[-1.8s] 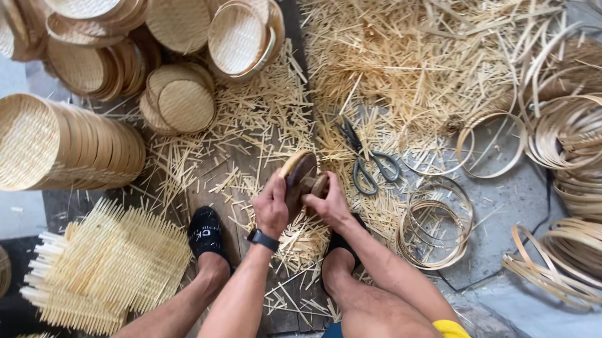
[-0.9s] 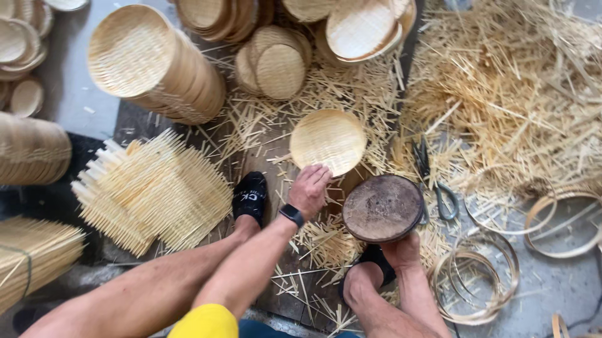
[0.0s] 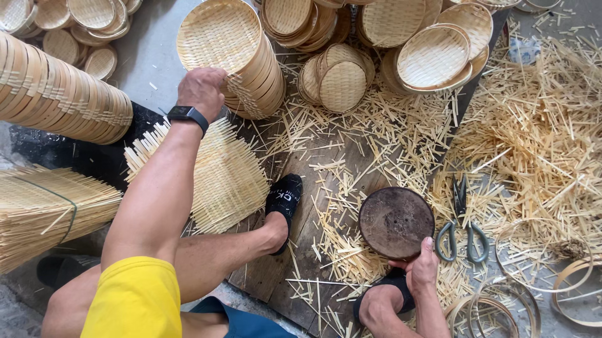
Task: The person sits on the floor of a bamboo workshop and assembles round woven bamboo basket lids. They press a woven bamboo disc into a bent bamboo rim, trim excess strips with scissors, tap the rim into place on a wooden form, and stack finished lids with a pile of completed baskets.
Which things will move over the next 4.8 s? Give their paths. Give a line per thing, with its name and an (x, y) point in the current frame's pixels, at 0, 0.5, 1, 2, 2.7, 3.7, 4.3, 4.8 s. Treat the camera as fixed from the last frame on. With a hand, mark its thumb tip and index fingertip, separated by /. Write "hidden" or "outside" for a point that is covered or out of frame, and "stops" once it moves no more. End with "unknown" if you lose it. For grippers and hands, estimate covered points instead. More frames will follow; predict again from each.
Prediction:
round woven bamboo lid: (219, 37) (218, 57) stops
woven bamboo mat: (221, 178) (221, 178) (227, 175) (388, 218) (383, 232) stops
bent bamboo rim strip: (544, 255) (544, 255) (544, 255) (544, 255) (566, 282) outside (440, 304) (420, 298)
left hand: (210, 85)/(225, 75) (263, 179)/(260, 142) (255, 203)/(250, 199) (364, 204)/(354, 192) (367, 198)/(346, 173) (456, 268)/(465, 322) (388, 233)/(404, 251) (405, 223)/(388, 243)
right hand: (431, 238)/(410, 235) (419, 238)/(405, 237) (417, 237)/(403, 233) (423, 231)/(428, 226) (511, 284)/(523, 282) outside (577, 325)/(521, 307) (485, 287)/(463, 295)

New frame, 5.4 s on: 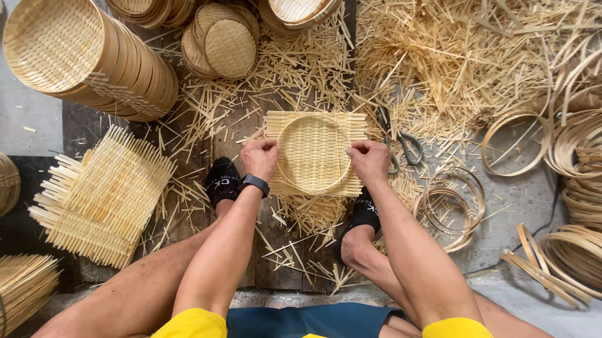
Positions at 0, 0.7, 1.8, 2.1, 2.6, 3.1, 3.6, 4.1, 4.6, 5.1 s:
woven bamboo mat: (315, 153) (315, 153) (319, 149) (323, 144) (326, 143) (324, 150) (325, 149) (330, 147) (328, 151) (326, 154)
bent bamboo rim strip: (314, 153) (318, 157) (318, 148) (322, 140) (329, 131) (330, 131) (328, 134) (330, 128) (334, 118) (338, 129)
left hand: (277, 143)/(276, 141) (284, 151)/(279, 144) (286, 139)/(281, 136) (324, 106)/(325, 106) (329, 105)/(322, 101) (328, 93)/(322, 97) (330, 100)/(331, 95) (328, 102)/(329, 100) (330, 96)/(329, 102) (336, 96)/(326, 109)
right hand: (350, 150)/(353, 147) (351, 153)/(353, 153) (350, 143)/(354, 141) (298, 187)/(307, 147) (312, 148)/(320, 137) (335, 97)/(337, 99) (327, 121)/(338, 86) (304, 172)/(307, 139) (338, 98)/(335, 95) (347, 92)/(348, 115)

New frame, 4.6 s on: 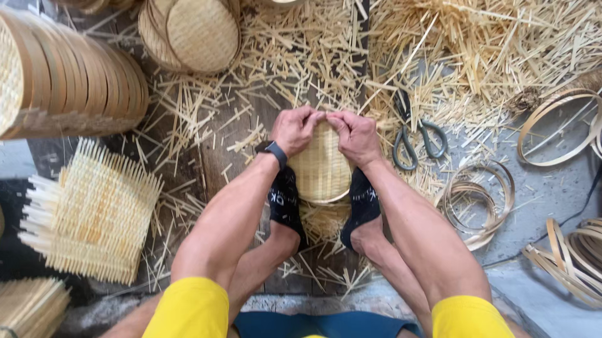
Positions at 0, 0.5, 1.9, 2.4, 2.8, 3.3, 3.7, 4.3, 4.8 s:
dark round wooden form: hidden hidden (347, 197) (342, 185) (339, 171) (340, 176) (342, 176) (335, 176) (332, 176)
woven bamboo mat: (323, 160) (323, 167) (352, 174) (347, 175) (342, 163) (343, 174) (343, 173) (336, 175) (331, 173)
bent bamboo rim strip: (323, 160) (325, 167) hidden (342, 184) (338, 170) (340, 174) (341, 174) (335, 176) (332, 176)
large metal scissors: (412, 128) (412, 128) (412, 128) (412, 128) (420, 138) (384, 163) (380, 151) (365, 145) (365, 145)
left hand: (321, 115)/(320, 119) (327, 116)/(317, 128) (341, 198)/(336, 191) (365, 206)/(328, 165) (359, 188)/(352, 147) (369, 184)/(335, 146) (359, 189)/(340, 145) (347, 198)/(345, 145) (347, 201)/(359, 163)
right hand: (329, 120)/(326, 115) (338, 115)/(341, 137) (533, 205)/(545, 197) (440, 171)/(464, 154) (429, 174)/(436, 163) (402, 192)/(425, 177) (408, 171)/(426, 163) (398, 169)/(410, 159) (399, 160)/(410, 157)

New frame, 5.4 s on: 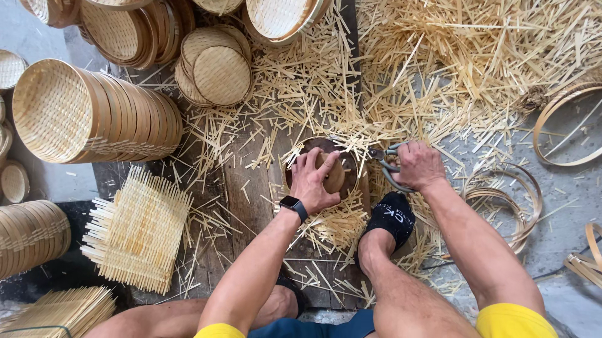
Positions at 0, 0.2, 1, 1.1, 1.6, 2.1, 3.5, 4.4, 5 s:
dark round wooden form: (323, 171) (322, 173) (319, 172) (319, 172) (315, 171) (314, 170) (321, 173) (329, 179) (333, 178)
bent bamboo rim strip: (323, 171) (322, 173) (319, 172) (319, 172) (315, 171) (314, 170) (321, 173) (330, 177) (334, 176)
large metal scissors: (378, 155) (369, 150) (373, 148) (371, 153) (369, 151) (362, 149) (362, 153) (422, 130) (422, 130)
left hand: (335, 198)/(338, 153) (330, 203)/(342, 159) (341, 191)/(325, 148) (338, 195)/(331, 150) (337, 192)/(334, 154) (324, 199)/(339, 170) (321, 203)/(345, 172) (328, 139)/(323, 141) (315, 135)/(308, 132)
right hand: (392, 161)/(406, 153) (384, 162)/(396, 154) (386, 165)/(406, 151) (384, 168)/(401, 151) (380, 166)/(398, 149) (376, 162)/(393, 149) (386, 155)/(397, 146) (359, 167)/(365, 161) (363, 171)/(370, 170)

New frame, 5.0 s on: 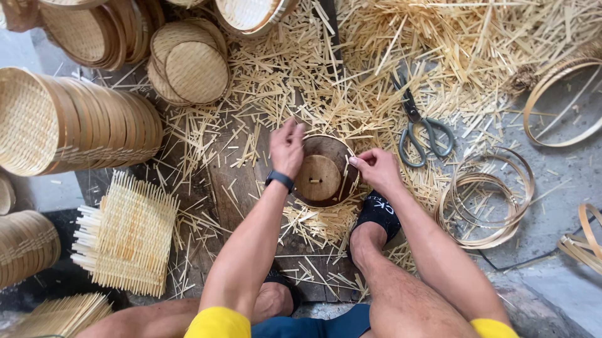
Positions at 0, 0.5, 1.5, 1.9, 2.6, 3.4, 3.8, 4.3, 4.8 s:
dark round wooden form: (323, 172) (320, 172) (319, 176) (332, 169) (355, 182) (330, 162) (327, 164) (314, 150) (316, 151)
woven bamboo mat: hidden hidden (308, 163) (309, 157) (287, 144) (3, 100) (14, 99) (15, 106) (15, 106)
bent bamboo rim strip: (324, 170) (322, 171) (311, 164) (309, 157) (287, 144) (3, 100) (14, 99) (15, 106) (15, 106)
woven bamboo mat: (130, 233) (130, 233) (130, 233) (130, 233) (130, 233) (130, 233) (130, 233) (130, 233) (110, 225)
left hand: (301, 127)/(294, 125) (289, 161)/(282, 162) (299, 175)/(298, 158) (281, 149)/(293, 141) (322, 161)/(318, 148) (39, 151)/(42, 142) (51, 150)/(57, 138) (151, 190)/(117, 172) (139, 216)/(138, 224)
right hand: (354, 163)/(361, 162) (354, 169)/(358, 173) (336, 180)/(348, 153) (341, 171)/(330, 151) (385, 180)/(365, 175) (370, 155)/(360, 164) (350, 163)/(347, 170) (337, 168)/(331, 180) (339, 171)/(338, 183)

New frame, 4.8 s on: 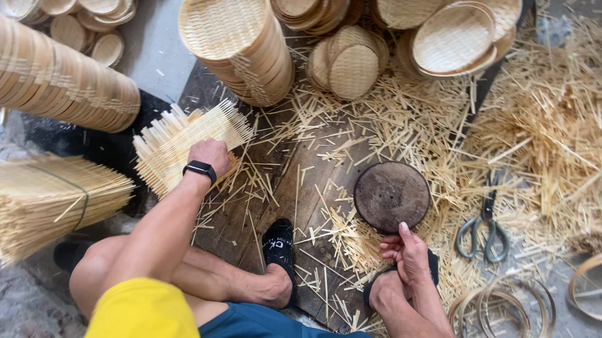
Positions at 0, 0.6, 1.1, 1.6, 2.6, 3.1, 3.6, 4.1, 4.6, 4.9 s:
woven bamboo mat: (205, 146) (393, 199) (397, 198) (398, 199) (401, 225) stops
bent bamboo rim strip: hidden (532, 318) (532, 318) (532, 318) (562, 330) outside outside (434, 242) (419, 261) (409, 231)
left hand: (226, 153)/(219, 159) (374, 240)/(388, 230) (364, 181)/(357, 175) (363, 182)/(352, 170) (347, 170)/(322, 141) (540, 326)/(549, 307) (431, 204)/(416, 255) (370, 153)/(388, 172) (397, 176)/(370, 194) (371, 157)/(367, 178)
right hand: (404, 226)/(392, 234) (449, 219)/(434, 217) (425, 219)/(430, 211) (463, 237)/(479, 240) (541, 322)/(542, 324) outside/(585, 317) (430, 256)/(437, 259) (556, 236)/(506, 229) (487, 228)/(484, 258) (489, 233)/(465, 229)

